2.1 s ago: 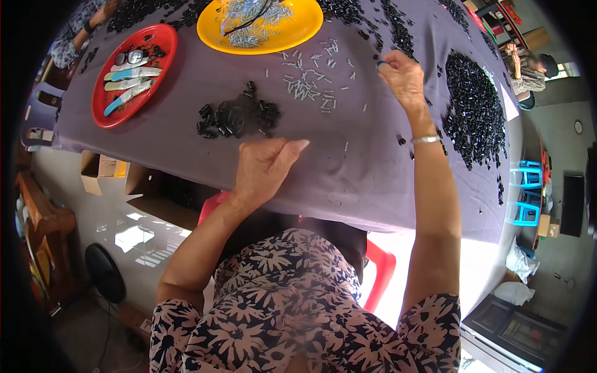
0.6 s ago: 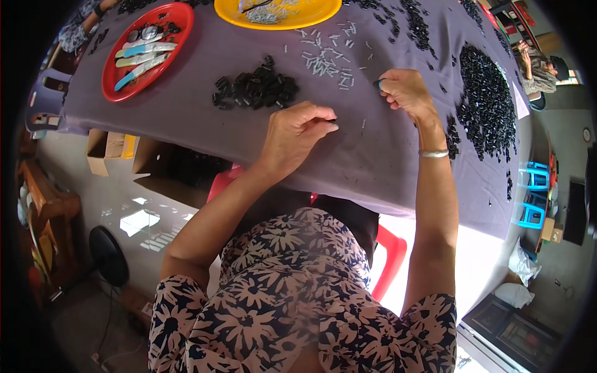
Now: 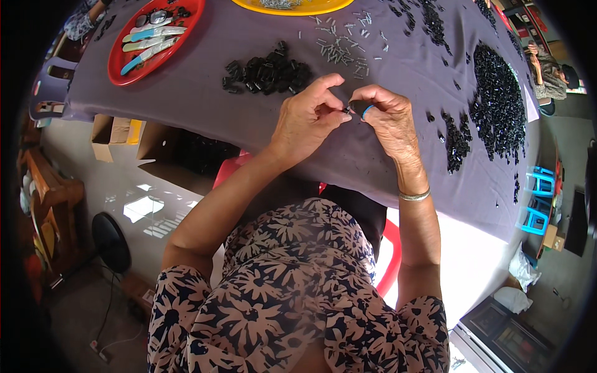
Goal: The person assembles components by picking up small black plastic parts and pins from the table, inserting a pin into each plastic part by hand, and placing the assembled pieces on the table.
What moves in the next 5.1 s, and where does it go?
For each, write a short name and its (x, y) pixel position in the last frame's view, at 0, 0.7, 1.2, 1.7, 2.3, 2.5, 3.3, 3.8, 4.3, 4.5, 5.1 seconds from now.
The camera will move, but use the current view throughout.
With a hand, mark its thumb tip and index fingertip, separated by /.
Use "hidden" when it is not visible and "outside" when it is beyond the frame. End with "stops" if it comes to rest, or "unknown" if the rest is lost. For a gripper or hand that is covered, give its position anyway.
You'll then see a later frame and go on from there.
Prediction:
small black plastic part: (346, 111) (345, 111) (338, 110) (340, 109) (346, 110) (346, 109) (343, 114) (343, 130) (340, 129) (339, 128) (335, 126)
small black plastic cap: hidden hidden hidden hidden hidden (369, 104) (348, 113) (346, 130) (343, 129) (342, 128) (338, 127)
left hand: (344, 117)/(340, 81) (344, 118)/(340, 81) (337, 115)/(335, 77) (338, 116)/(339, 107) (341, 116)/(346, 105) (342, 115)/(346, 105) (342, 119)/(340, 87) (337, 132)/(355, 101) (330, 139)/(348, 106) (334, 141)/(351, 109) (333, 132)/(342, 109)
right hand: (361, 110)/(352, 103) (362, 113)/(351, 101) (353, 115)/(343, 100) (447, 121)/(443, 108) (418, 117)/(414, 106) (379, 107)/(369, 97) (374, 118)/(351, 104) (365, 126)/(350, 122) (349, 131)/(340, 129) (349, 136)/(337, 133) (355, 130)/(348, 127)

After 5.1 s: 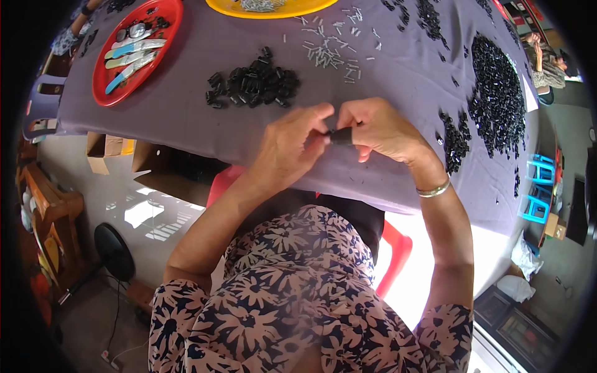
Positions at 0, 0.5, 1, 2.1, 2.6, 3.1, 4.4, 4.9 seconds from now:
handful of black plastic parts: hidden hidden hidden hidden (429, 27) (419, 90) (407, 102) (407, 102)
left hand: (324, 139)/(332, 116) (284, 90)/(290, 82) (313, 110)/(321, 97) (329, 123)/(303, 134) (328, 125)/(307, 134) (332, 119)/(304, 128) stops
right hand: (347, 137)/(340, 133) (464, 134)/(460, 128) (452, 147)/(447, 131) (458, 60)/(456, 48) (422, 36)/(425, 31) (412, 90)/(413, 81) (466, 136)/(464, 126) (446, 128)/(438, 117)

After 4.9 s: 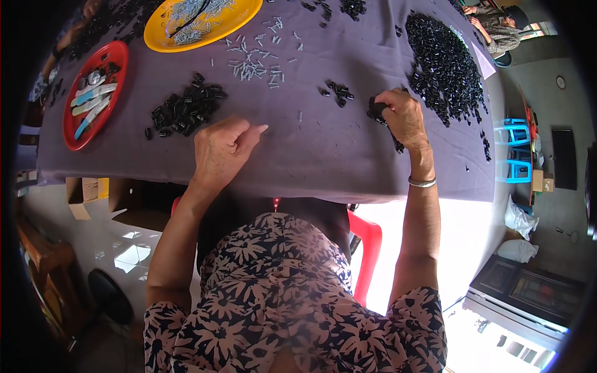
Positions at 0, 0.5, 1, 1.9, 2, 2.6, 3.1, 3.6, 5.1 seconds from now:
small silver pin: (300, 117) (300, 117) (300, 117) hidden hidden (273, 123) hidden hidden (267, 114)
small black plastic part: hidden hidden hidden (269, 133) (272, 130) (270, 123) (268, 122) (263, 118) (264, 117)
left hand: (261, 127)/(238, 139) (255, 126)/(234, 138) (282, 153)/(276, 132) (268, 139)/(271, 128) (271, 137)/(271, 127) (269, 129)/(271, 121) (268, 126)/(266, 122) (260, 126)/(260, 120) (261, 125)/(262, 116)
right hand: (390, 109)/(379, 100) (388, 107)/(379, 98) (353, 121)/(348, 111) (316, 111)/(309, 103) (311, 114)/(306, 107) (288, 120)/(277, 112) (285, 122)/(272, 113) (284, 125)/(270, 110) (301, 107)/(280, 101)

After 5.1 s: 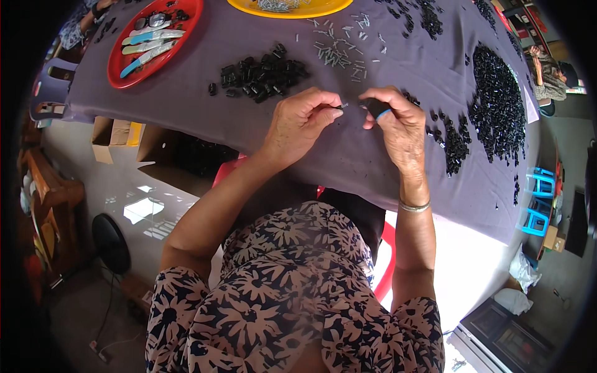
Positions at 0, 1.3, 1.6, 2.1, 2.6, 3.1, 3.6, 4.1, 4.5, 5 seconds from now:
small black plastic part: (340, 107) (337, 105) (336, 105) (336, 104) (337, 107) (340, 108) (340, 111) (339, 110) (341, 115) (346, 130)
small black plastic cap: hidden hidden (351, 109) (351, 109) (352, 107) (353, 105) (346, 109) (345, 108) (345, 115) (349, 130)
left hand: (335, 114)/(337, 106) (336, 110)/(336, 102) (335, 109)/(335, 102) (335, 110)/(335, 101) (335, 111)/(335, 102) (335, 114)/(338, 105) (335, 116)/(339, 105) (335, 116)/(337, 87) (338, 120)/(341, 83) (340, 131)/(357, 101)
right hand: (379, 109)/(362, 97) (375, 112)/(365, 98) (390, 119)/(375, 98) (380, 120)/(365, 103) (365, 122)/(355, 105) (366, 110)/(359, 97) (369, 117)/(354, 99) (364, 115)/(351, 101) (361, 117)/(350, 107) (361, 131)/(348, 122)

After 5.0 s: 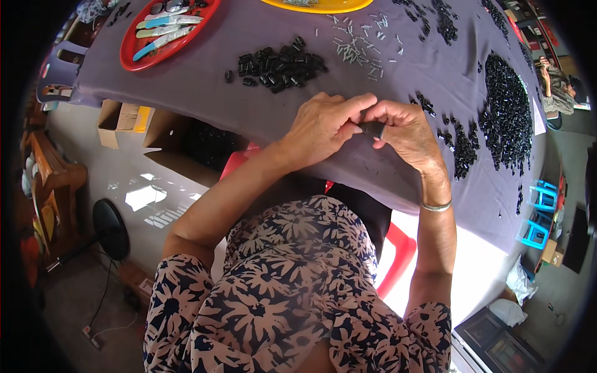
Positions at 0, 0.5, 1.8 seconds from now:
left hand: (353, 126)/(373, 98) (345, 127)/(363, 92) (320, 81)/(320, 69)
right hand: (374, 128)/(362, 118) (366, 126)/(358, 122) (427, 110)/(420, 97)

